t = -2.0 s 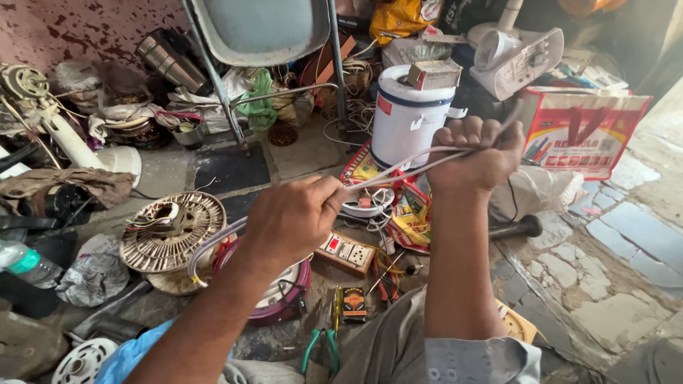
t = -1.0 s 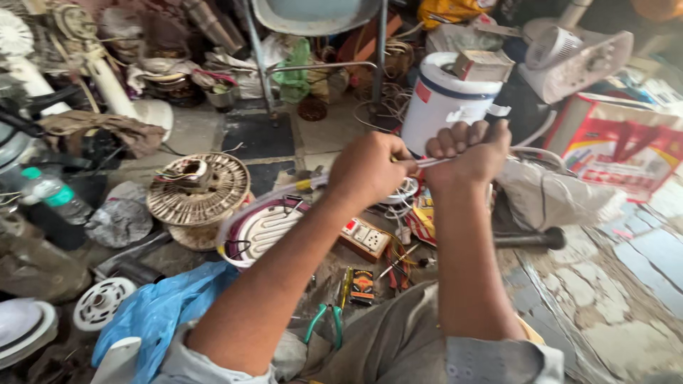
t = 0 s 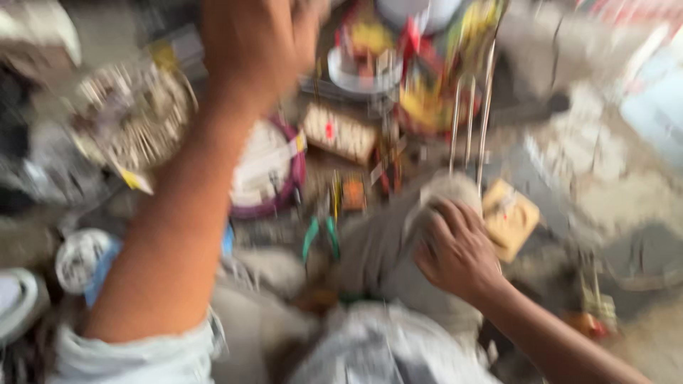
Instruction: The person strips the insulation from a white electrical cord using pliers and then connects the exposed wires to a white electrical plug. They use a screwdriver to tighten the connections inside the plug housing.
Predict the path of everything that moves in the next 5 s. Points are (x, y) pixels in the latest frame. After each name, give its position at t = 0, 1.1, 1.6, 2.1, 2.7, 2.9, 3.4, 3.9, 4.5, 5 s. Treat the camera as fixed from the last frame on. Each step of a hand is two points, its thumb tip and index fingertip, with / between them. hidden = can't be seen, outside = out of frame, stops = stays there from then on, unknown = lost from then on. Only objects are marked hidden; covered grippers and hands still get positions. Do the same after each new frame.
white electrical cord with yellow tape bands: hidden (128, 56) (156, 64) (139, 70) (125, 67) (124, 56) (116, 59) (96, 57) (220, 78) (239, 74)
yellow tape roll: hidden (343, 50) (346, 4) outside (326, 27) (348, 60) (413, 156) (459, 225) stops
right hand: (418, 252)/(424, 227) (371, 51)/(353, 44) (342, 56)/(344, 31) (406, 24)/outside (333, 43)/(331, 23) (334, 1)/outside (312, 46)/(306, 51) (448, 181)/(459, 135) (384, 100)/(385, 65) (388, 30)/(377, 15)

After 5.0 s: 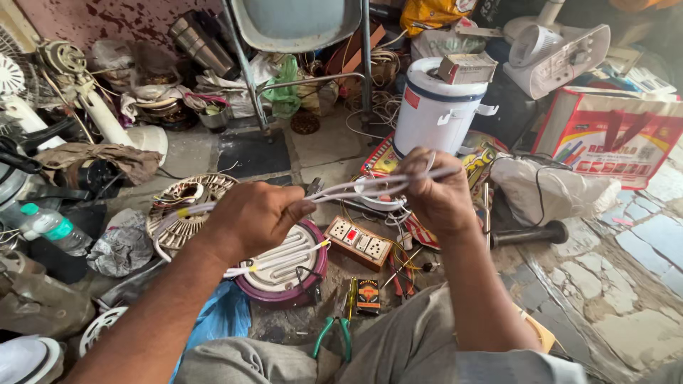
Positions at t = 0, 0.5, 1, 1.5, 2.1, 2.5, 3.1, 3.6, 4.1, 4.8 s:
white electrical cord with yellow tape bands: (315, 196) (220, 218) (215, 222) (189, 293) (193, 311) (198, 306) (197, 315) (202, 306) (185, 333) (181, 335)
green-handled long-nose pliers: (334, 322) (334, 322) (334, 322) (334, 322) (334, 322) (344, 321) (360, 326) (369, 314) (332, 284) (332, 286)
left hand: (315, 207)/(291, 216) (332, 187)/(320, 199) (360, 143)/(362, 149) (275, 219)/(269, 233) (273, 248)/(268, 258) (286, 248)/(275, 256) (276, 249)/(277, 237) (300, 246)/(298, 237) (285, 243)/(287, 248) (284, 244)/(289, 237)
right hand: (419, 180)/(412, 170) (443, 114)/(448, 116) (413, 108)/(412, 112) (318, 175)/(315, 172) (315, 223)/(314, 229) (330, 351)/(359, 319) (345, 331)/(343, 329) (367, 344)/(366, 340) (341, 313)/(332, 304) (343, 310)/(338, 308)

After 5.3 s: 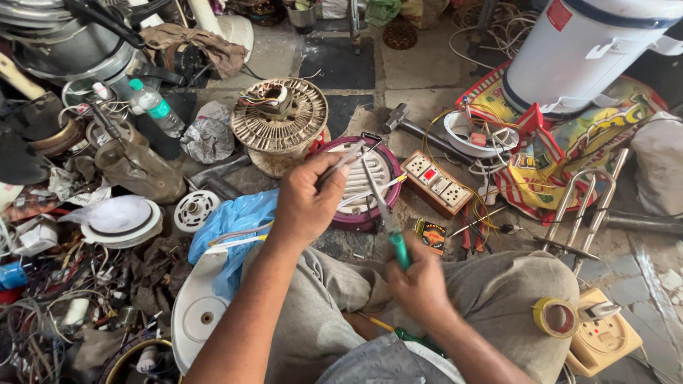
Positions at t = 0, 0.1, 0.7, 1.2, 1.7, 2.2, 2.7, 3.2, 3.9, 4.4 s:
white electrical cord with yellow tape bands: (241, 231) (244, 234) (246, 232) (242, 227) (214, 244) (215, 202) (215, 192) (216, 193) (204, 242) (221, 238)
green-handled long-nose pliers: (392, 233) (404, 226) (384, 233) (377, 240) (475, 206) (447, 174) (443, 186) (442, 187) (409, 210) (529, 225)
left hand: (346, 170)/(353, 163) (353, 171)/(357, 159) (352, 167)/(360, 158) (342, 167)/(350, 160) (320, 181)/(325, 177) (343, 211)/(348, 200) (342, 216)/(351, 202) (341, 217)/(349, 206) (322, 172)/(324, 163) (225, 109)/(228, 106)
right hand: (396, 267)/(395, 260) (408, 249)/(411, 242) (381, 270)/(374, 265) (379, 287)/(377, 281) (488, 234)/(487, 212) (505, 178)/(471, 163) (498, 184)/(466, 172) (498, 192)/(465, 173) (396, 271)/(395, 268) (519, 261)/(520, 238)

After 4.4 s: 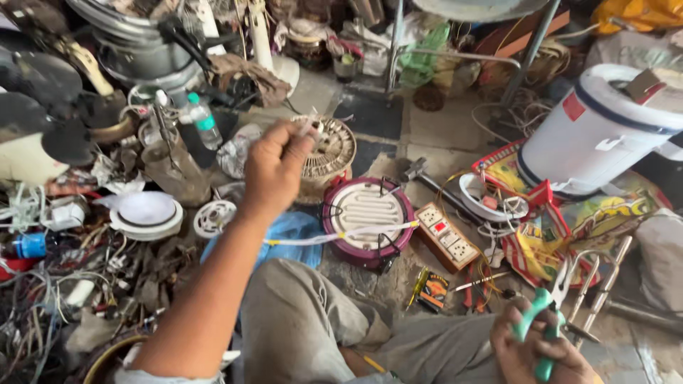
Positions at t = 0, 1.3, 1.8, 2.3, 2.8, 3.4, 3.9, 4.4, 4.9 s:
white electrical cord with yellow tape bands: (272, 242) (283, 241) (280, 243) (273, 246) (278, 242) (287, 233) (287, 236) (283, 245) (289, 245)
green-handled long-nose pliers: (551, 304) (426, 256) (451, 253) (449, 253) (435, 226) (431, 232) (427, 238) (485, 271) (448, 285)
left hand: (310, 138)/(312, 136) (394, 207)/(391, 193) (390, 199)/(398, 190) (391, 201)/(405, 191) (400, 223)/(410, 219) (402, 230)/(417, 228) (401, 233)/(414, 231) (397, 212)/(407, 207) (405, 215)/(412, 208)
right hand: (534, 341)/(538, 318) (426, 294)/(422, 280) (458, 286)/(454, 269) (455, 283)/(445, 265) (446, 266)/(439, 225) (445, 268)/(437, 236) (437, 267)/(435, 240) (467, 295)/(474, 279) (455, 324)/(444, 302)

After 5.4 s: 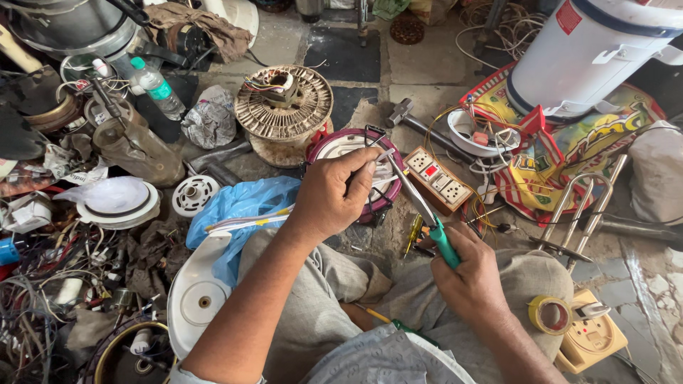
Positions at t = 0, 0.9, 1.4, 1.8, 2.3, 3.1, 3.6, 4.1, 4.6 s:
white electrical cord with yellow tape bands: (248, 222) (231, 195) (249, 171) (248, 166) (249, 157) (241, 190) (246, 190) (243, 173) (215, 179)
green-handled long-nose pliers: (431, 222) (518, 217) (490, 182) (487, 186) (490, 198) (465, 192) (463, 200) (441, 278) (456, 226)
left hand: (373, 163)/(381, 152) (363, 164)/(371, 154) (379, 202)/(384, 201) (382, 199)/(391, 199) (378, 204)/(395, 205) (359, 169)/(376, 154) (364, 175)/(381, 158) (344, 151)/(346, 153) (331, 143)/(344, 130)
right hand: (442, 261)/(428, 244) (521, 261)/(519, 234) (553, 202)/(526, 181) (555, 200)/(524, 183) (552, 211)/(521, 198) (498, 232)/(479, 201) (488, 232)/(478, 208) (462, 324)/(447, 297) (469, 267)/(464, 232)

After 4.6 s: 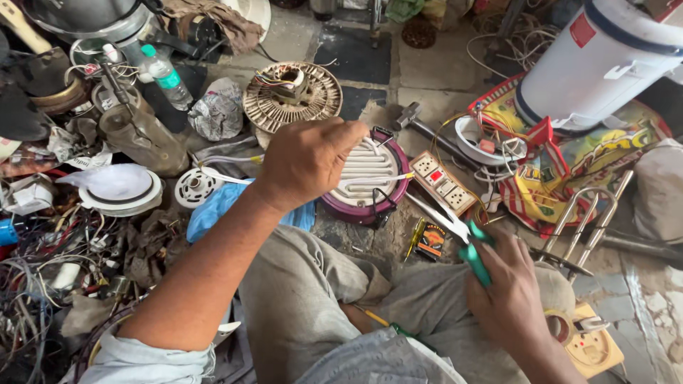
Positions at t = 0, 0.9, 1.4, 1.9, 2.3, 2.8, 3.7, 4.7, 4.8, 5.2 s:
white electrical cord with yellow tape bands: (229, 169) (243, 195) (274, 216) (252, 199) (219, 186) (263, 181) (268, 150) (416, 74) (348, 90) (332, 127)
green-handled long-nose pliers: (465, 235) (424, 257) (406, 323) stops
left hand: (348, 141)/(363, 130) (352, 150)/(358, 140) (404, 224)/(414, 202) (390, 214)/(400, 197) (335, 100)/(331, 90) (371, 149)/(374, 130) (363, 222)/(367, 215) (370, 245)/(376, 203) (326, 225)/(321, 178) (248, 222)/(245, 206)
right hand: (473, 276)/(471, 241) (440, 293)/(438, 267) (413, 218)/(415, 213) (407, 217)/(408, 221) (456, 246)/(466, 225) (388, 150)/(384, 143) (378, 216)/(394, 245) (469, 129)/(480, 125) (510, 150)/(514, 135) (480, 148)/(465, 151)

